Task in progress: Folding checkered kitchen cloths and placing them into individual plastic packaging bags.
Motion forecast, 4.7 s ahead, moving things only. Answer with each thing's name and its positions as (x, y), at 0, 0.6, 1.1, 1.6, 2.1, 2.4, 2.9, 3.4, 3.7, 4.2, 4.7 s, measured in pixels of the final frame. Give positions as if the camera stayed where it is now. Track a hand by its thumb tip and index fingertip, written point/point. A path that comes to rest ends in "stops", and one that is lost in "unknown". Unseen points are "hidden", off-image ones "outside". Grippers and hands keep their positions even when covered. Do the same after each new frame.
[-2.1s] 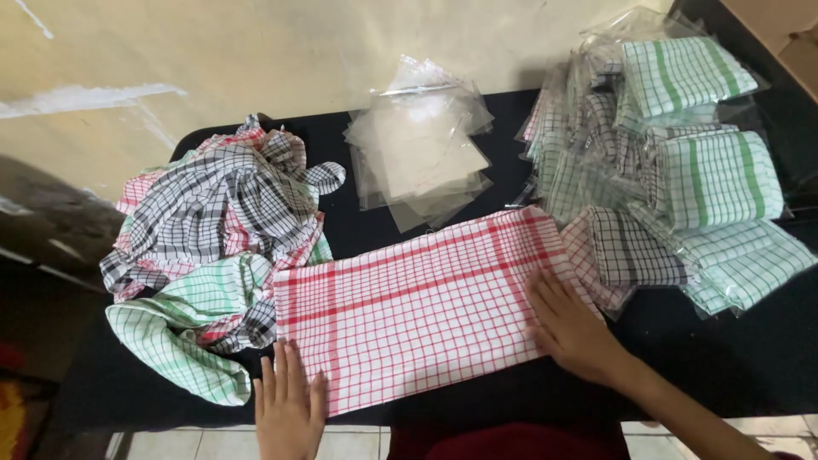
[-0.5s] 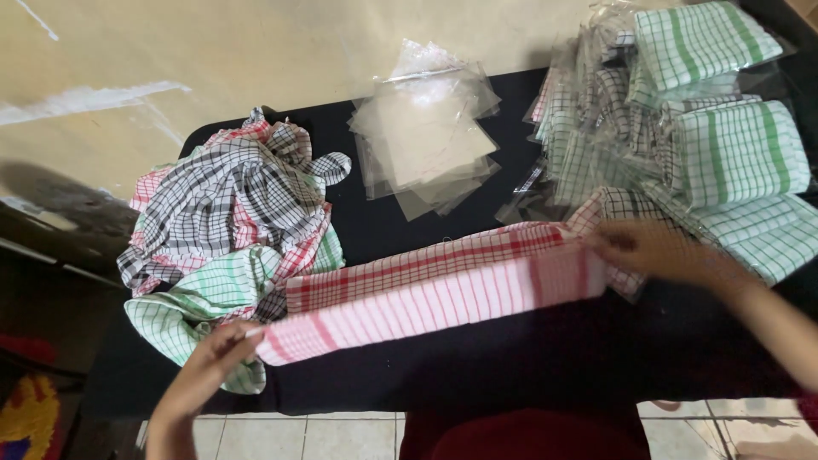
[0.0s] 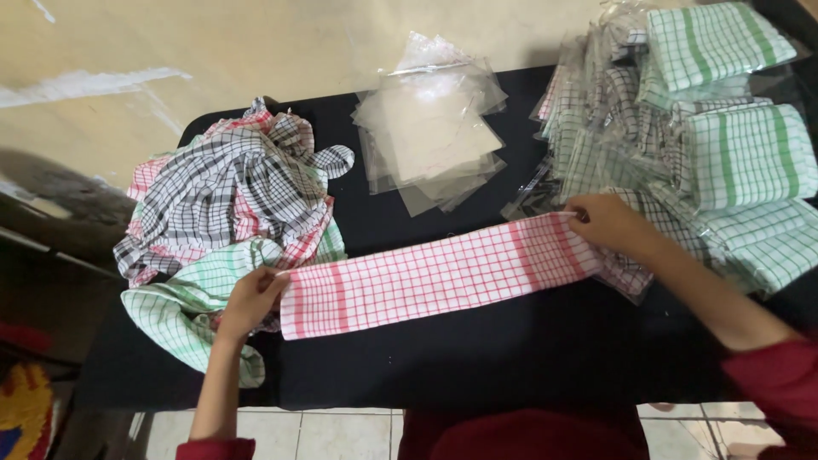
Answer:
red and white checkered cloth: (435, 276) (445, 275) (437, 276) (438, 274) (436, 273) (394, 175) (444, 240) (468, 248) (485, 255) (497, 255) (498, 256)
left hand: (293, 276)/(287, 277) (442, 275)/(438, 244) (361, 285)/(341, 256) (351, 273)/(337, 267) (310, 291)/(307, 276) (258, 285)/(261, 282) (410, 368)/(419, 367) (418, 372)/(422, 339) (463, 393)/(468, 384) (506, 414)/(485, 342) (478, 321)/(466, 344)
right hand: (563, 225)/(562, 214) (470, 280)/(454, 245) (519, 265)/(520, 223) (540, 225)/(542, 212) (548, 226)/(539, 211) (519, 82)/(515, 83) (526, 129)/(515, 128) (516, 238)/(473, 221) (525, 387)/(472, 353) (526, 339)/(511, 332) (537, 325)/(531, 308)

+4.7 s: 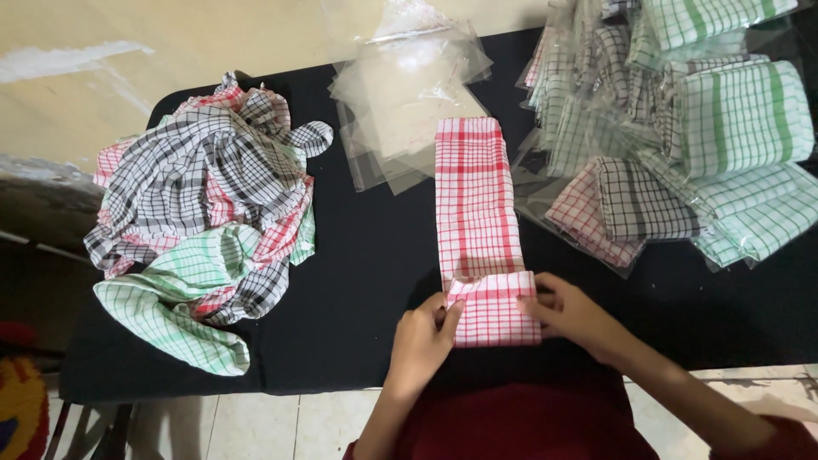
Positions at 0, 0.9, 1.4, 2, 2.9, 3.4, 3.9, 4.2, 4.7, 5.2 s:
red and white checkered cloth: (479, 236) (478, 235) (477, 236) (481, 240) (477, 245) (469, 241) (471, 239) (473, 239) (473, 236) (468, 249)
left hand: (460, 303)/(447, 327) (506, 350)/(479, 291) (499, 353)/(468, 291) (496, 345)/(483, 343) (447, 257)/(446, 265) (445, 255)/(437, 252) (481, 287)/(464, 241) (490, 318)/(468, 249) (476, 304)/(484, 282) (440, 221)/(457, 235)
right hand: (519, 306)/(514, 289) (476, 360)/(469, 296) (511, 356)/(505, 284) (516, 353)/(495, 295) (497, 265)/(496, 270) (475, 303)/(467, 251) (477, 305)/(470, 250) (492, 313)/(481, 240) (531, 298)/(503, 255) (498, 272)/(497, 253)

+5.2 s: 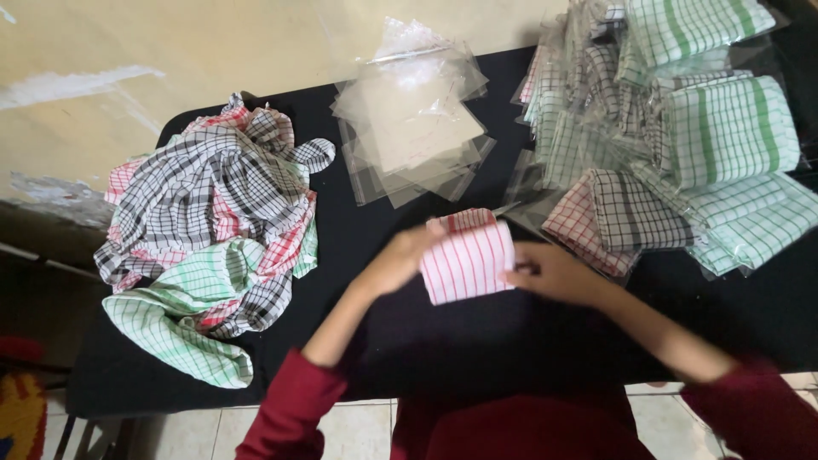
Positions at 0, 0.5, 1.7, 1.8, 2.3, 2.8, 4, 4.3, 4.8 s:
clear plastic bag: hidden hidden hidden hidden (412, 138) (408, 151) (427, 177) (403, 136) (358, 192)
left hand: (440, 231)/(457, 244) (436, 238)/(425, 225) (466, 250)/(450, 214) (467, 241)/(451, 212) (416, 162)/(418, 135) (414, 149)/(413, 143) (389, 194)/(414, 193) (369, 197)/(383, 166) (350, 190)/(367, 164)
right hand: (498, 281)/(496, 262) (493, 247)/(506, 227) (475, 256)/(470, 214) (475, 254)/(469, 213) (481, 251)/(468, 213) (483, 249)/(469, 216) (466, 184)/(466, 180) (435, 174)/(430, 170) (405, 244)/(401, 212)

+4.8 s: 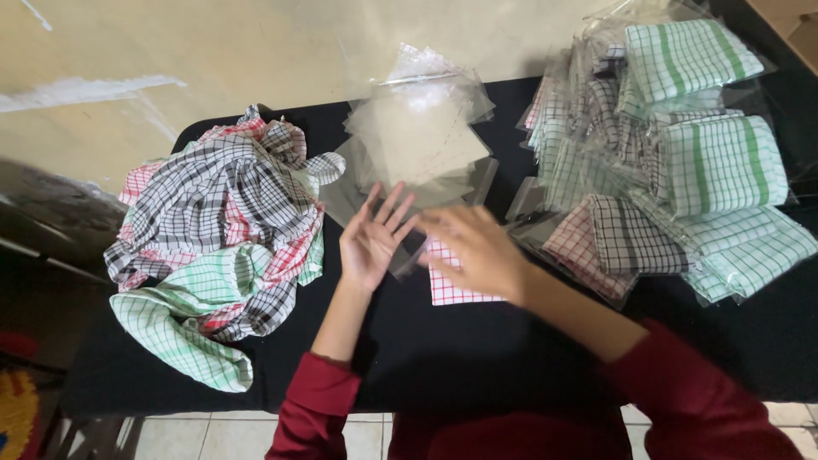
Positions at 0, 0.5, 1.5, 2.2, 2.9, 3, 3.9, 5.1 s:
red and white checkered cloth: (463, 272) (469, 264) (492, 245) (464, 233) (473, 246) (472, 246) (479, 226) (467, 226)
clear plastic bag: (371, 207) (371, 198) (382, 216) (384, 216) (385, 215) (386, 216) (392, 217) (410, 223)
left hand: (364, 204)/(381, 181) (360, 206)/(373, 183) (392, 223)/(393, 211) (401, 221)/(408, 210) (395, 219)/(408, 207) (395, 217)/(409, 207) (413, 231)/(427, 209) (442, 241)/(442, 220)
right hand: (415, 259)/(412, 227) (461, 253)/(458, 229) (481, 244)/(479, 229) (458, 224)/(463, 218) (468, 240)/(469, 232) (464, 240)/(465, 231) (471, 219)/(473, 214) (471, 220)/(476, 210)

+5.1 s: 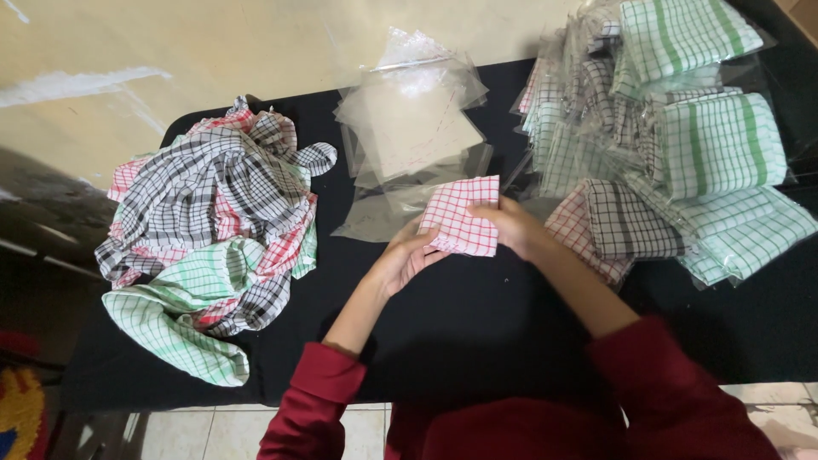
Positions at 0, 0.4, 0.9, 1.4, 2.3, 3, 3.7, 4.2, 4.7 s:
red and white checkered cloth: (460, 216) (454, 214) (442, 215) (431, 219) (440, 223) (417, 222) (412, 222) (416, 224) (420, 226)
clear plastic bag: (403, 215) (406, 214) (408, 217) (407, 219) (427, 225) (428, 224) (429, 225) (439, 229) (442, 228)
left hand: (435, 232)/(435, 210) (424, 215)/(437, 218) (426, 213)/(434, 216) (431, 216)/(437, 223) (431, 220)/(460, 225) (428, 225)/(463, 231) (435, 224)/(469, 232) (466, 298)/(491, 312) (417, 209)/(401, 189)
right hand: (464, 210)/(470, 199) (467, 203)/(485, 190) (460, 208)/(481, 192) (454, 227)/(470, 197) (468, 218)/(478, 205) (450, 244)/(444, 240) (471, 238)/(428, 237) (510, 242)/(488, 246) (422, 230)/(431, 198)

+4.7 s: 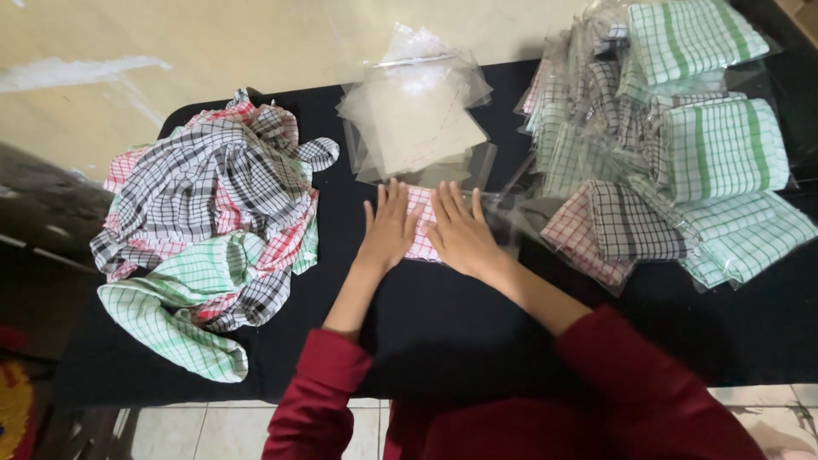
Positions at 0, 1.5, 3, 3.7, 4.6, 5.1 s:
red and white checkered cloth: (423, 224) (422, 280) outside (520, 84) stops
clear plastic bag: (445, 226) (430, 267) outside (530, 77) stops
black and white checkered cloth: (201, 185) (201, 185) (201, 185) (196, 183) (294, 266) (434, 202)
left hand: (420, 207)/(405, 187) (415, 242)/(408, 231) (424, 219)/(428, 198) (290, 201)/(282, 190) (469, 237)/(460, 235) (418, 220)/(419, 211)
right hand: (426, 228)/(434, 196) (448, 272)/(423, 205) (683, 15)/outside (442, 232)/(432, 225) (444, 241)/(450, 232) (577, 125)/(577, 132)

